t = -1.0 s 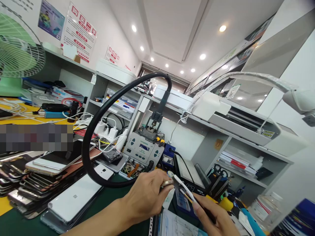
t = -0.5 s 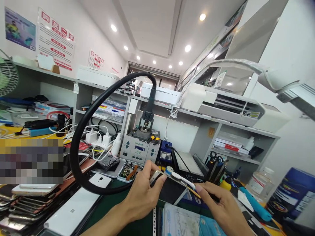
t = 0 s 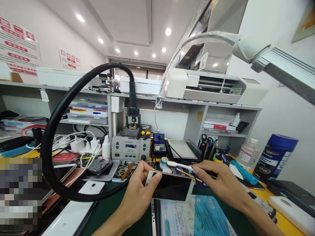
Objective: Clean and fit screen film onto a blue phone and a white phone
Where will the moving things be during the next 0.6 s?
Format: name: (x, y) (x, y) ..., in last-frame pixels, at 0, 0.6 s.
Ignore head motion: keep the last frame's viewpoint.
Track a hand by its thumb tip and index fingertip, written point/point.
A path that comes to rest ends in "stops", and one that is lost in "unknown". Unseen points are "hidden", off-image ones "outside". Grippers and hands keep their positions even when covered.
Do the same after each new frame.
white and gold smartphone: (170, 187) (184, 195)
white toothbrush: (187, 167) (187, 179)
left hand: (160, 172)/(153, 179) (177, 190)/(172, 199)
right hand: (193, 167)/(189, 175) (194, 176)/(190, 181)

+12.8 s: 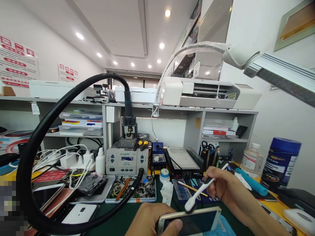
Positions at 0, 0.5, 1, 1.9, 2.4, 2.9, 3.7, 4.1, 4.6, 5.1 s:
white and gold smartphone: hidden (192, 222) (190, 222) (188, 221) outside (193, 233) (186, 222) (188, 223) (191, 226) (190, 225)
white toothbrush: (205, 187) (203, 189) (204, 191) (202, 189) (215, 169) (194, 180) (180, 203) stops
gold-handled craft knife: (190, 188) (190, 188) (190, 188) (190, 188) (190, 188) (190, 188) (190, 188) (190, 188) (191, 186) (215, 166)
right hand: (203, 171)/(205, 180) (203, 172)/(204, 180) (202, 172)/(204, 181) (202, 169)/(203, 179) (214, 159)/(211, 160) (194, 170)/(192, 174) (196, 177)/(199, 181) (195, 191)/(196, 188) (194, 187)/(194, 183) (223, 160)/(220, 161)

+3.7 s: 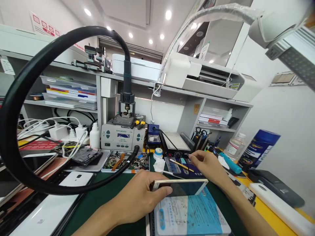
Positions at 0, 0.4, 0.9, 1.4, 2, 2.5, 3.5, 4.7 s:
gold-handled craft knife: (183, 166) (183, 166) (183, 162) (216, 144) (193, 169) (206, 161) (201, 174) (199, 171)
left hand: (173, 185)/(172, 202) (175, 191)/(177, 202) (174, 199)/(179, 202) (175, 197)/(178, 201) (175, 200)/(180, 203) (174, 199)/(178, 204) (171, 192)/(159, 203) (170, 193)/(159, 202)
right hand: (188, 156)/(190, 160) (184, 167)/(185, 165) (184, 164)/(185, 161) (220, 141)/(216, 142) (185, 163)/(186, 172) (196, 158)/(191, 167) (185, 176)/(181, 182) (181, 176)/(180, 182)

